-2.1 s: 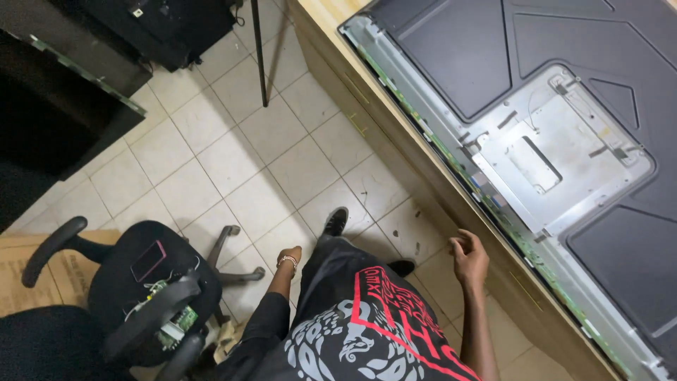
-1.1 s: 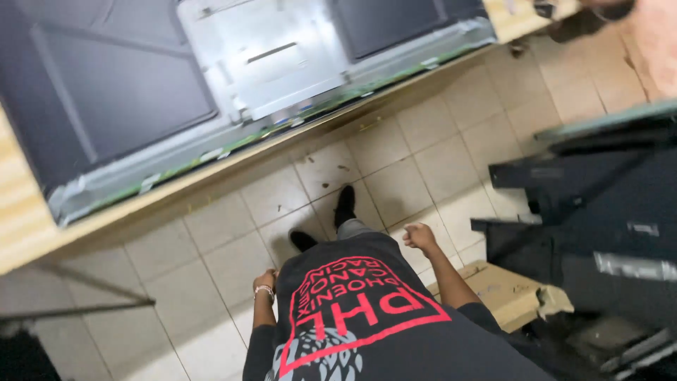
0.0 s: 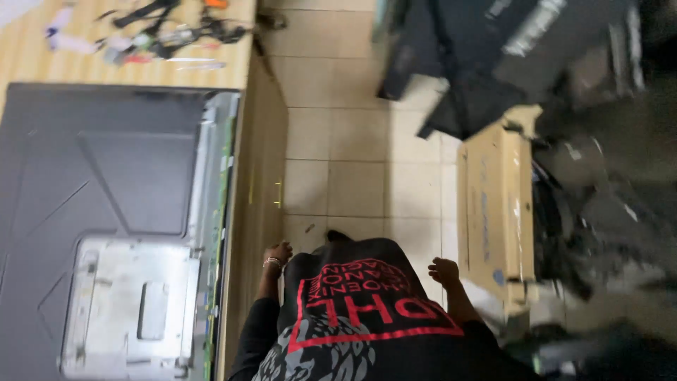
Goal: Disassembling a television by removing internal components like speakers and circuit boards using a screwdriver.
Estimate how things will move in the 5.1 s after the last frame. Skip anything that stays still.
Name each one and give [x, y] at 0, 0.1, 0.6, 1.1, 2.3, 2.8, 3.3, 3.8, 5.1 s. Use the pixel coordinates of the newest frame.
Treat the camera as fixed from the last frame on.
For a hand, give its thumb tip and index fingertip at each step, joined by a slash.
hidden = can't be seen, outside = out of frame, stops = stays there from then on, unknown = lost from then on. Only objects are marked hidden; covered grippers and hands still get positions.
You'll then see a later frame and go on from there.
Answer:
left hand: [292, 234]/[294, 240] [301, 226]/[300, 231] [320, 291]/[325, 287] [322, 323]/[327, 317] outside outside outside outside [250, 369]/[243, 349]
right hand: [431, 257]/[431, 260] [430, 283]/[427, 286] [412, 341]/[410, 338] outside outside outside outside outside outside/[209, 378]

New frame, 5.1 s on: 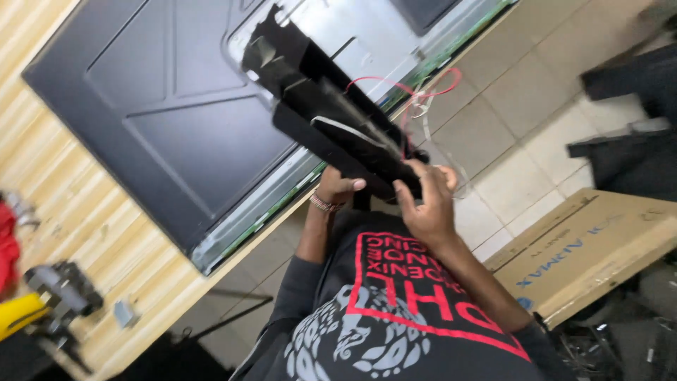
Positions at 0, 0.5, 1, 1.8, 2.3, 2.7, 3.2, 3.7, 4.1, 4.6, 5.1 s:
black speaker with white wire: [333, 143] [375, 62] [380, 13] outside outside [190, 6] [155, 58] [185, 79] [184, 71] [231, 22] [231, 22]
black speaker with red wire: [333, 90] [384, 22] outside outside outside outside outside outside outside outside outside
left hand: [365, 186]/[363, 167] [412, 119]/[393, 72] [407, 61]/[385, 44] [420, 51]/outside outside unknown
right hand: [395, 183]/[406, 162] [462, 86]/[477, 56] [458, 37]/outside [403, 30]/outside outside outside outside outside outside [547, 62]/outside [548, 46]/outside

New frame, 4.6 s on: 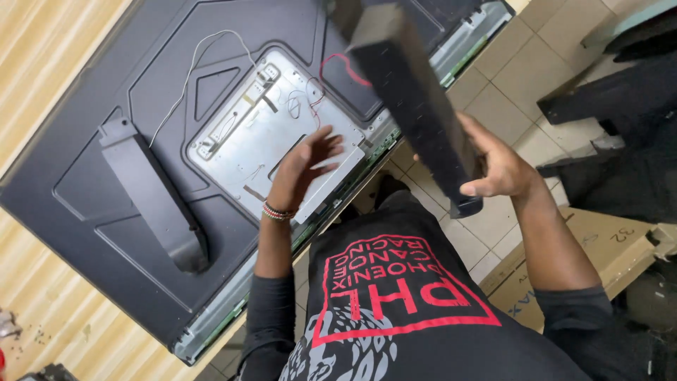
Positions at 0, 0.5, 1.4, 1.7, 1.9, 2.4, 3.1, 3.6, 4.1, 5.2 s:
black speaker with white wire: [153, 199] [153, 199] [153, 199] [153, 199] [153, 199] [153, 199] [163, 209] [169, 238] [311, 117] [501, 37]
black speaker with red wire: [413, 106] [424, 125] [400, 89] [395, 91] [384, 94] [401, 72] [345, 29] [303, 22] [342, 21] [342, 21]
left hand: [304, 148]/[324, 127] [397, 96]/[403, 65] [355, 102]/[355, 101] [345, 106]/[346, 95] [331, 112]/[332, 96] [341, 97]/[327, 84] [200, 217]/[154, 237] [196, 244]/[216, 227] [338, 156]/[320, 123] [388, 157]/[382, 115]
right hand: [460, 203]/[439, 114] [468, 168]/[447, 94] [461, 129]/[434, 67] [454, 125]/[439, 59] [447, 129]/[433, 57] [433, 115]/[419, 90] [338, 46]/[351, 30] [301, 62]/[305, 25] [379, 129]/[353, 81] outside/[513, 4]

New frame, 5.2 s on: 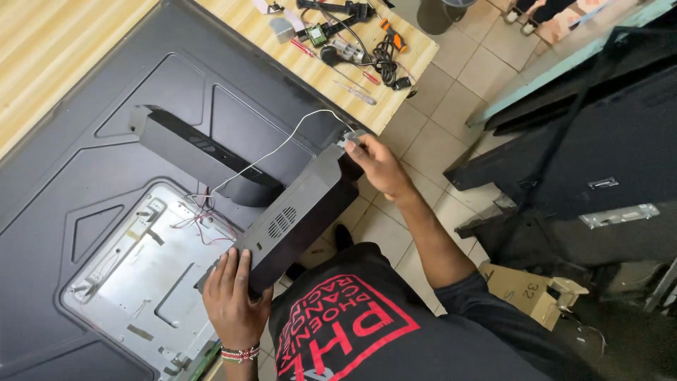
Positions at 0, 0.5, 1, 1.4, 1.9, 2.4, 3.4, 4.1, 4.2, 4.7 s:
black speaker with white wire: [288, 224] [283, 212] [282, 214] [245, 216] [284, 234] [334, 211] [166, 203] [153, 198] stops
left hand: [265, 284]/[245, 253] [262, 276]/[184, 281] [260, 305]/[198, 280] [298, 236]/[250, 231] [233, 281]/[230, 243] [273, 243]/[282, 230] outside [178, 267]/[216, 230] [225, 209]/[240, 189] [259, 191]/[254, 188]
right hand: [348, 144]/[346, 149] [360, 135]/[358, 127] [327, 127]/[337, 118] [256, 261]/[216, 160] [353, 212]/[318, 184] [373, 187]/[343, 173] [167, 222]/[188, 181] [289, 214]/[292, 191] [326, 185]/[330, 171] [360, 64]/[359, 57]

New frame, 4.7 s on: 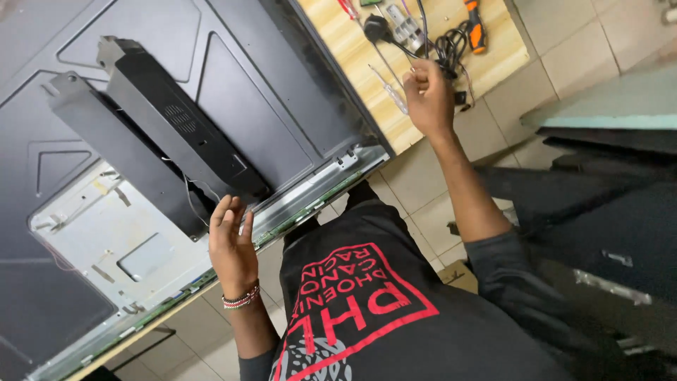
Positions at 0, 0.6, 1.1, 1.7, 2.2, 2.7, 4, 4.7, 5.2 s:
small silver metal bracket: hidden hidden [376, 96] [357, 169] [356, 167] stops
long red-handled screwdriver: [360, 25] [360, 25] [360, 25] [360, 25] [360, 25] [360, 25] [352, 30] [512, 56] [447, 52]
left hand: [228, 214]/[229, 199] [240, 262]/[241, 251] [226, 243]/[230, 231] [267, 266]/[271, 253] [271, 257]/[274, 245] [278, 242]/[280, 230] [339, 175]/[337, 170] outside [350, 119]/[345, 111]
right hand: [404, 78]/[409, 63] outside [399, 93]/[372, 103] [352, 189]/[358, 165] [351, 188]/[359, 166] [351, 185]/[354, 163] [391, 63]/[387, 62] [496, 106]/[482, 116] [460, 101]/[446, 100]

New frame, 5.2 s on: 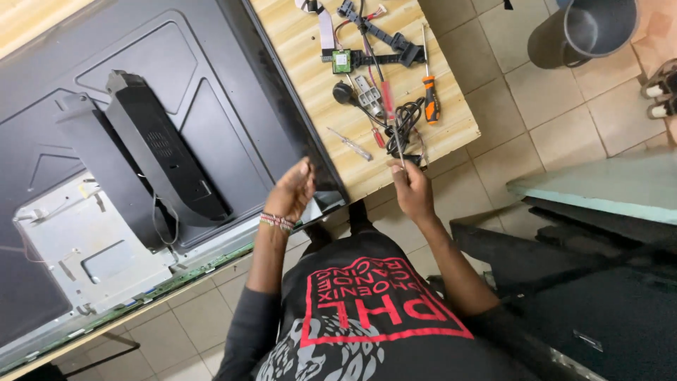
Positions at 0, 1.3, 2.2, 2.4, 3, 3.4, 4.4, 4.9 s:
long red-handled screwdriver: [394, 125] [361, 246] [319, 255] [310, 256] [332, 235] [334, 225] [316, 225] [332, 215]
left hand: [306, 167]/[306, 159] [275, 201]/[275, 195] [263, 219]/[262, 215] [262, 223]/[261, 219] [283, 235]/[291, 226] [305, 225]/[303, 216] [306, 217]/[294, 208] [295, 222]/[292, 208]
right hand: [398, 167]/[389, 165] [312, 224]/[304, 211] [283, 234]/[275, 232] [282, 235]/[273, 231] [314, 225]/[309, 225] [312, 218]/[311, 219] [301, 210]/[297, 210] [310, 206]/[306, 206]

